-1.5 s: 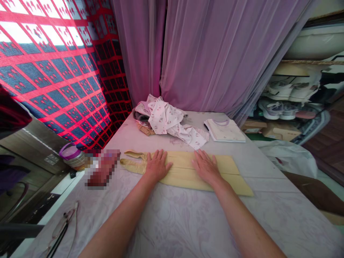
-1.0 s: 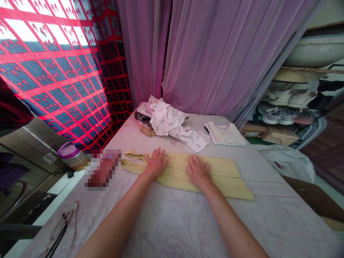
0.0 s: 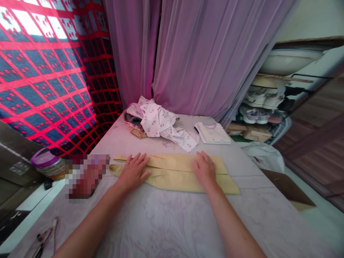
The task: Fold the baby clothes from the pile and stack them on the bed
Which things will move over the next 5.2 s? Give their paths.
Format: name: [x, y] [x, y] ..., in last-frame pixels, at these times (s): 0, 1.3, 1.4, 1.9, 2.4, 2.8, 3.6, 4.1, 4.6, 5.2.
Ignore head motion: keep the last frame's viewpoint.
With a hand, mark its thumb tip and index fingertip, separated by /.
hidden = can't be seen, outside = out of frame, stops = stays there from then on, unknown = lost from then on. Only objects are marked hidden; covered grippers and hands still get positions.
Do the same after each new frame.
yellow baby garment: [176, 172] [200, 168] [199, 168] [196, 169] stops
left hand: [150, 171]/[150, 159] [150, 164]/[148, 161] [146, 172]/[144, 168] [144, 167]/[138, 172] [141, 169]/[145, 163] [165, 185]/[162, 169] [153, 163]/[154, 162] [144, 165]/[150, 164] [142, 164]/[141, 157] [141, 159]/[140, 153]
right hand: [195, 160]/[197, 154] [179, 161]/[176, 153] [171, 163]/[169, 156] [170, 163]/[168, 157] [165, 168]/[168, 157] [169, 165]/[168, 157] [168, 166]/[166, 157] [170, 165]/[168, 160] [159, 168]/[157, 160] [159, 168]/[158, 160]

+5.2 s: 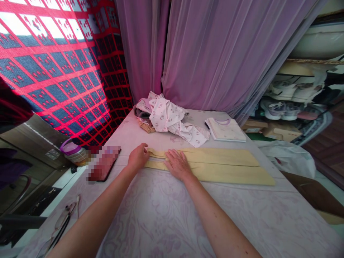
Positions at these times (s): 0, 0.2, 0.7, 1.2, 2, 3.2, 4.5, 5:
left hand: [148, 152]/[148, 147] [147, 152]/[149, 145] [145, 155]/[147, 151] [162, 162]/[161, 154] [156, 161]/[155, 152] [156, 161]/[155, 152] [151, 163]/[145, 155] [145, 161]/[138, 156]
right hand: [165, 161]/[165, 154] [165, 161]/[165, 153] [165, 161]/[164, 154] [168, 160]/[165, 155] [162, 166]/[161, 158] [187, 160]/[189, 151] [193, 165]/[194, 156] [193, 166]/[194, 157]

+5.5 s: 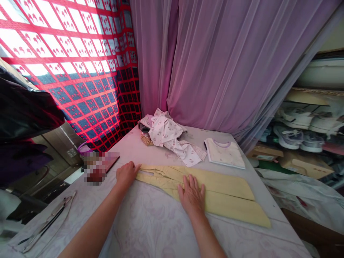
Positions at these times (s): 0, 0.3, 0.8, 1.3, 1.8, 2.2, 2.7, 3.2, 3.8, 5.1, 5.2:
yellow baby garment: [195, 188] [195, 190] [195, 188] [205, 190] [205, 190] [204, 190] [199, 188] stops
left hand: [139, 164]/[134, 168] [140, 166]/[135, 169] [143, 160]/[139, 165] [174, 170]/[171, 172] [178, 175]/[175, 178] [155, 171]/[157, 164] [160, 180]/[164, 171] [154, 181]/[158, 175] [154, 178]/[154, 180] [161, 166]/[157, 171] [163, 167]/[157, 169]
right hand: [180, 185]/[184, 177] [181, 185]/[184, 177] [181, 184]/[184, 176] [194, 186]/[194, 175] [193, 186]/[192, 176] [190, 185]/[189, 175] [164, 178]/[166, 165] [171, 186]/[170, 180] [169, 183]/[168, 183] [159, 186]/[165, 172] [158, 188]/[165, 172]

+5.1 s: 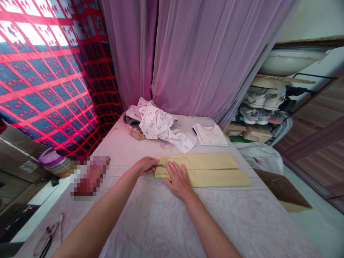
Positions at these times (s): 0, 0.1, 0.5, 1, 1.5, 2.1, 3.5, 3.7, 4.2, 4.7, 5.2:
yellow baby garment: [199, 170] [199, 170] [200, 170] [206, 169] [214, 169] [215, 170] [211, 169] [212, 169] [212, 168] [213, 168] [216, 167]
left hand: [162, 159]/[158, 165] [164, 160]/[157, 163] [165, 161]/[162, 161] [181, 152]/[176, 152] [191, 158]/[191, 150] [202, 169]/[200, 158] [195, 179]/[191, 162] [196, 187]/[195, 171] [196, 191]/[197, 178] [183, 174]/[192, 170] [193, 170]/[196, 168]
right hand: [163, 179]/[166, 164] [162, 181]/[166, 164] [161, 181]/[166, 163] [173, 169]/[183, 153] [201, 164]/[203, 157] [211, 175]/[223, 165] [196, 165]/[194, 158] [196, 165]/[194, 157] [188, 162]/[184, 156] [190, 180]/[190, 166] [200, 181]/[197, 165]

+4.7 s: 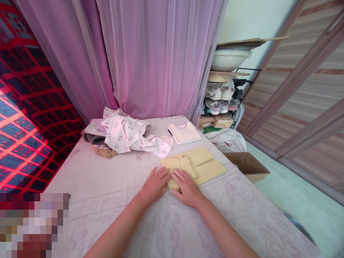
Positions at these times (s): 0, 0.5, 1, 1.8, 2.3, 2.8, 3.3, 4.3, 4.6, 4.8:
yellow baby garment: [191, 168] [194, 167] [186, 178] [189, 179] [189, 179] [189, 180] [188, 180] [187, 179] stops
left hand: [165, 185]/[173, 176] [173, 177]/[177, 174] [171, 173]/[172, 171] [172, 180]/[177, 177] [172, 184]/[178, 175] [174, 176]/[179, 171] [174, 177]/[174, 169] [180, 184]/[181, 171] [186, 196]/[182, 174] [187, 196]/[183, 174]
right hand: [172, 188]/[170, 173] [182, 186]/[176, 170] [188, 207]/[173, 190] [180, 171]/[179, 170] [180, 171]/[178, 167] [180, 171]/[176, 170] [180, 170]/[181, 172] [186, 165]/[184, 161] [200, 170]/[197, 173] [196, 176]/[196, 182]

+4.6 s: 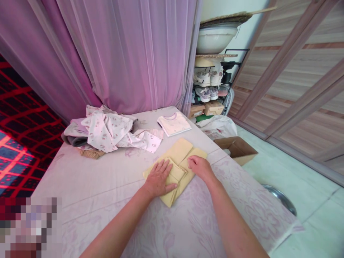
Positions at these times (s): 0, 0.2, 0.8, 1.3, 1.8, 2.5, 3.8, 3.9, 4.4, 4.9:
yellow baby garment: [176, 169] [176, 169] [177, 170] [177, 169] [176, 170] [173, 169] [167, 168] [165, 168] [164, 171] [166, 169]
left hand: [177, 186]/[173, 166] [178, 186]/[173, 166] [181, 186]/[178, 167] [176, 174]/[174, 162] [144, 175]/[141, 170] [154, 181]/[154, 183] [166, 167]/[160, 154] [166, 169]/[159, 156] [168, 174]/[160, 161] [159, 171]/[152, 160]
right hand: [189, 160]/[187, 163] [186, 166]/[187, 172] [183, 166]/[182, 166] [179, 171]/[177, 170] [177, 176]/[170, 171] [170, 176]/[166, 169] [176, 165]/[175, 161] [176, 165]/[176, 162] [164, 161]/[161, 154] [175, 152]/[171, 149]

